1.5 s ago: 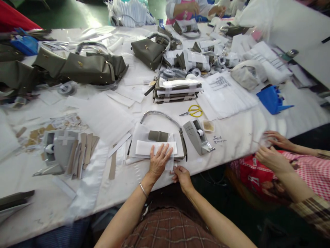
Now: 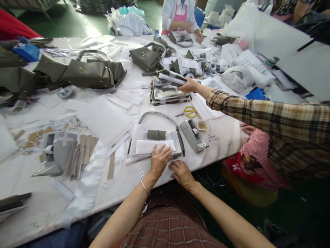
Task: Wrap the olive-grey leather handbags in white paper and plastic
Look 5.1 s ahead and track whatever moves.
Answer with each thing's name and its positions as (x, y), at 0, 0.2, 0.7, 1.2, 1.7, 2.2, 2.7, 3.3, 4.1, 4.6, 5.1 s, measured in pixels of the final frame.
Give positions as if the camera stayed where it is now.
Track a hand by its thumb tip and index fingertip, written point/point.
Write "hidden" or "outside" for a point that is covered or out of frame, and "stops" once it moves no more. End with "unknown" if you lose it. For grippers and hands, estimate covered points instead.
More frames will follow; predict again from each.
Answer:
translucent white wrapping strip: (171, 160) (171, 158) (171, 160) (171, 156) (170, 154) (171, 161) (170, 149) (169, 146) (173, 139) (172, 141) (172, 143)
right hand: (172, 174)/(169, 168) (171, 170)/(170, 169) (176, 173)/(175, 175) (172, 166)/(172, 163) (170, 162)/(168, 162) (170, 169)/(168, 169) (168, 149)/(169, 151) (167, 145)/(170, 148) (175, 139)/(176, 138) (202, 141)/(203, 143) (211, 150)/(212, 154)

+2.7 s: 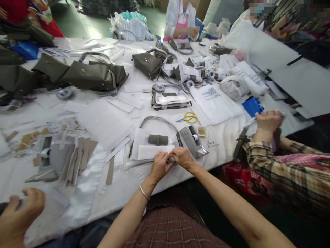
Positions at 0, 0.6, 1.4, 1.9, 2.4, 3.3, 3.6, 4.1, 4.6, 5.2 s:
translucent white wrapping strip: (171, 154) (170, 151) (174, 144) (173, 146) stops
right hand: (169, 154)/(170, 156) (168, 150)/(170, 153) (176, 144)/(177, 143) (203, 147)/(203, 149) (210, 156)/(212, 160) (182, 161)/(182, 162) (173, 153)/(172, 152) (169, 152)/(167, 150) (177, 144)/(174, 142) (178, 150)/(173, 148)

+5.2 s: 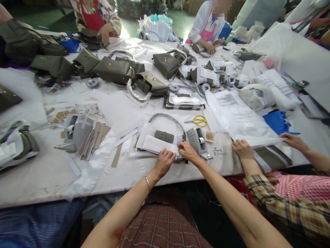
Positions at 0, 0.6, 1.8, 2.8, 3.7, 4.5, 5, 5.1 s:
olive-grey handbag with white padding: (161, 142) (161, 141) (161, 144) (161, 145) (162, 143) (168, 131) (167, 122) (166, 123)
translucent white wrapping strip: (176, 147) (175, 145) (176, 147) (177, 147) (176, 145) (181, 133) (180, 121) (180, 123)
translucent white wrapping strip: hidden hidden (145, 174) (145, 174) (145, 174) (145, 174) (157, 141) (154, 149)
left hand: (173, 158)/(176, 155) (172, 159)/(173, 158) (146, 156)/(151, 151) (146, 158)/(142, 153) (143, 152)/(152, 143) (147, 135)/(148, 128) (143, 131)/(141, 122) (143, 132)/(142, 123)
right hand: (182, 150)/(178, 148) (173, 150)/(170, 151) (156, 156)/(149, 149) (156, 158)/(147, 150) (153, 149)/(150, 143) (143, 177)/(139, 164) (163, 161)/(168, 151) (157, 164)/(160, 157)

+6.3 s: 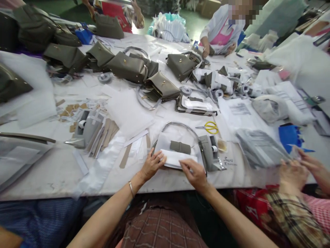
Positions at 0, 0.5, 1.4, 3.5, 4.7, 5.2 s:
olive-grey handbag with white padding: (178, 153) (179, 154) (177, 149) (175, 135) (177, 150) (178, 150)
translucent white wrapping strip: (194, 158) hidden hidden (184, 134) (192, 156) (191, 157)
translucent white wrapping strip: hidden hidden hidden (155, 149) (160, 162) (161, 158)
left hand: (159, 162)/(166, 159) (161, 161)/(167, 158) (162, 156)/(169, 152) (151, 147)/(150, 138) (156, 159)/(163, 155) (157, 159)/(164, 154)
right hand: (182, 165)/(178, 164) (175, 138)/(178, 138) (164, 135)/(164, 138) (155, 138)/(155, 142) (156, 172)/(161, 175) (166, 153)/(167, 155)

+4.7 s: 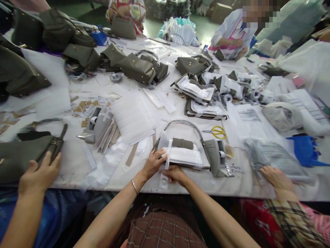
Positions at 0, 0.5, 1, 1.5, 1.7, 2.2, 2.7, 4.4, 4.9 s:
olive-grey handbag with white padding: (183, 152) (184, 152) (182, 151) (179, 152) (180, 153) (180, 153) (179, 152) (183, 151) (194, 164)
translucent white wrapping strip: (199, 159) (198, 160) hidden hidden hidden hidden hidden (200, 158) (209, 171)
translucent white wrapping strip: (167, 162) (169, 158) (173, 132) (172, 130) (173, 129) (169, 123) (170, 130) (163, 136) (158, 141)
left hand: (162, 160)/(169, 156) (163, 160)/(170, 155) (163, 159)/(169, 155) (159, 161)/(166, 156) (157, 161)/(165, 157) (157, 162)/(165, 157) (157, 161)/(166, 156) (157, 152)/(166, 146) (148, 159)/(156, 150)
right hand: (161, 173)/(166, 176) (172, 154)/(173, 156) (176, 126)/(176, 122) (180, 122)/(182, 122) (181, 119)/(184, 122) (179, 127)/(182, 125) (173, 128)/(177, 129) (176, 178)/(173, 181) unknown

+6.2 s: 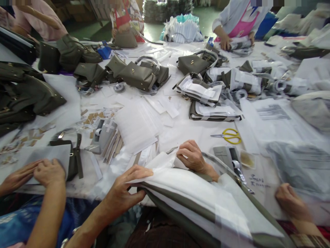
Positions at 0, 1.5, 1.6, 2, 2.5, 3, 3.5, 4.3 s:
olive-grey handbag with white padding: (204, 200) (196, 161) (192, 151) (181, 147) (185, 148) stops
translucent white wrapping strip: (231, 220) (221, 168) (213, 155) (197, 152) (201, 152) (202, 152) hidden hidden
translucent white wrapping strip: (161, 161) (149, 155) (151, 149) (161, 150) (164, 151) (164, 145) stops
left hand: (142, 185)/(153, 176) (152, 165)/(150, 159) (155, 159)/(154, 153) (159, 159)/(165, 155) (166, 161)/(172, 156) (167, 162)/(171, 157) (165, 162)/(171, 157) (164, 163)/(169, 156)

